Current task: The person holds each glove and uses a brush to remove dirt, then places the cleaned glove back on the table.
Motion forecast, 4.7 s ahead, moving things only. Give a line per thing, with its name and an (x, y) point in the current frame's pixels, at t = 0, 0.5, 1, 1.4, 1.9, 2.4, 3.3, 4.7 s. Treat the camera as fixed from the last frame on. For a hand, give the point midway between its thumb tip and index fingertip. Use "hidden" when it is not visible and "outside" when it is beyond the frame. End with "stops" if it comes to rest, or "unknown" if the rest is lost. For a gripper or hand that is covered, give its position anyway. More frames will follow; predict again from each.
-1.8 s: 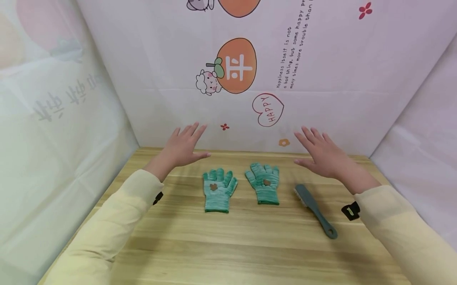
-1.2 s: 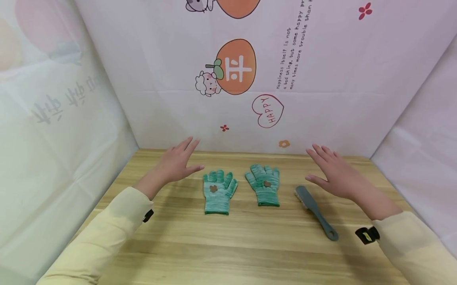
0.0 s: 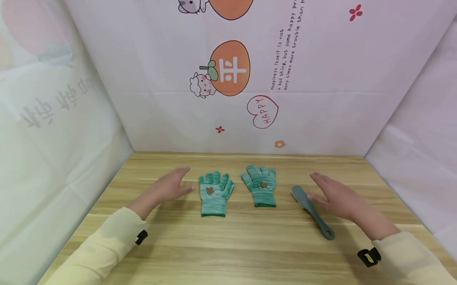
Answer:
left hand: (197, 177) (198, 186) (201, 189) (202, 191) (202, 195) (206, 194) (209, 193) (205, 184)
right hand: (314, 186) (316, 197) (318, 202) (318, 208) (316, 213) stops

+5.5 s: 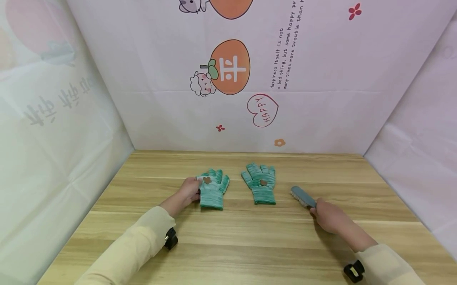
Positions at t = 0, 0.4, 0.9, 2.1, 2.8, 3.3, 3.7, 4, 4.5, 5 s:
green knit glove: (212, 188) (211, 187) (211, 187) (218, 188) (227, 191) (234, 194) (236, 196) stops
gray-blue handled brush: (314, 206) (314, 204) (309, 200) (288, 186) (276, 185) (263, 186) (251, 187) (249, 188) (260, 188) (258, 186)
left hand: (208, 180) (209, 180) (213, 184) (219, 183) (230, 186) (237, 189) stops
right hand: (320, 211) (319, 209) (314, 206) (292, 191) (280, 189) (266, 190) (254, 191) (252, 192) (262, 190) (261, 189)

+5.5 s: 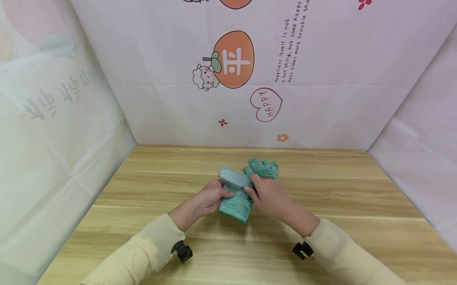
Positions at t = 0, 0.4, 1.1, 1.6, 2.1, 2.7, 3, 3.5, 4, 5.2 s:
gray-blue handled brush: (251, 184) (258, 183) (258, 182) (246, 188) (258, 184) (250, 186) (244, 190) (255, 188) (264, 185) (262, 187)
right hand: (253, 188) (260, 186) (260, 186) (249, 190) (261, 186) (254, 190) (248, 193) (259, 191) (265, 186) (265, 191)

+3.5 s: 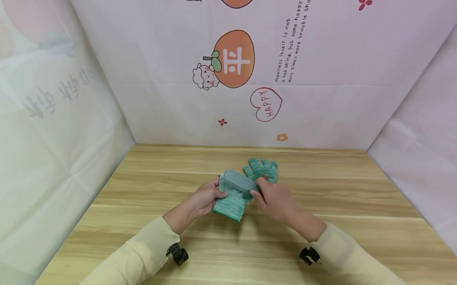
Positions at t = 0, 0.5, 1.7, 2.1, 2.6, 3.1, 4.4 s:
gray-blue handled brush: (256, 188) (264, 184) (262, 187) (265, 187) (253, 193) (257, 185) (251, 178)
right hand: (259, 190) (265, 186) (265, 190) (269, 191) (257, 196) (261, 189) (254, 183)

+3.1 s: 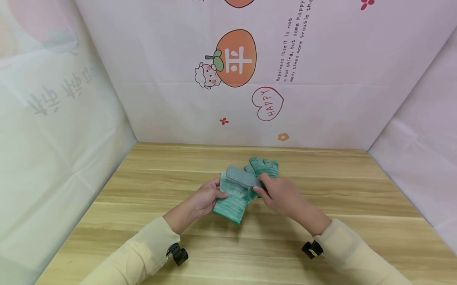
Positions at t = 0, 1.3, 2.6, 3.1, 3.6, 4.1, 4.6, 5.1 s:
green knit glove: (233, 194) (228, 194) (226, 193) (222, 191) (220, 189) (219, 187) (218, 185) (217, 181)
gray-blue handled brush: (258, 184) (253, 176) (247, 176) (257, 180) (273, 181) (281, 179) (289, 178) (297, 177)
left hand: (235, 188) (230, 188) (227, 187) (224, 185) (222, 183) (220, 182) (219, 178) (219, 174)
right hand: (262, 187) (255, 182) (251, 182) (259, 185) (277, 187) (285, 183) (294, 183) (300, 182)

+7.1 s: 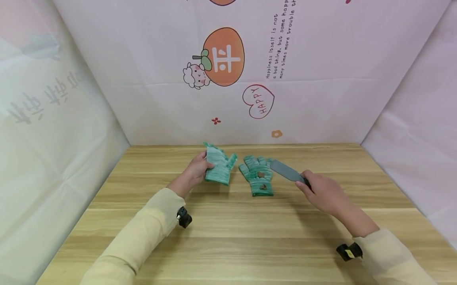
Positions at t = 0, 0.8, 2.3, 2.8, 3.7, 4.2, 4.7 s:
green knit glove: (218, 165) (216, 172) (212, 176) stops
gray-blue handled brush: (299, 177) (299, 178) (298, 179) (300, 179) (309, 176) (314, 173) (318, 171)
left hand: (217, 158) (213, 165) (209, 170) (206, 170) (206, 162) (223, 163) (240, 168)
right hand: (304, 184) (303, 184) (302, 185) (304, 185) (313, 181) (319, 178) (322, 175)

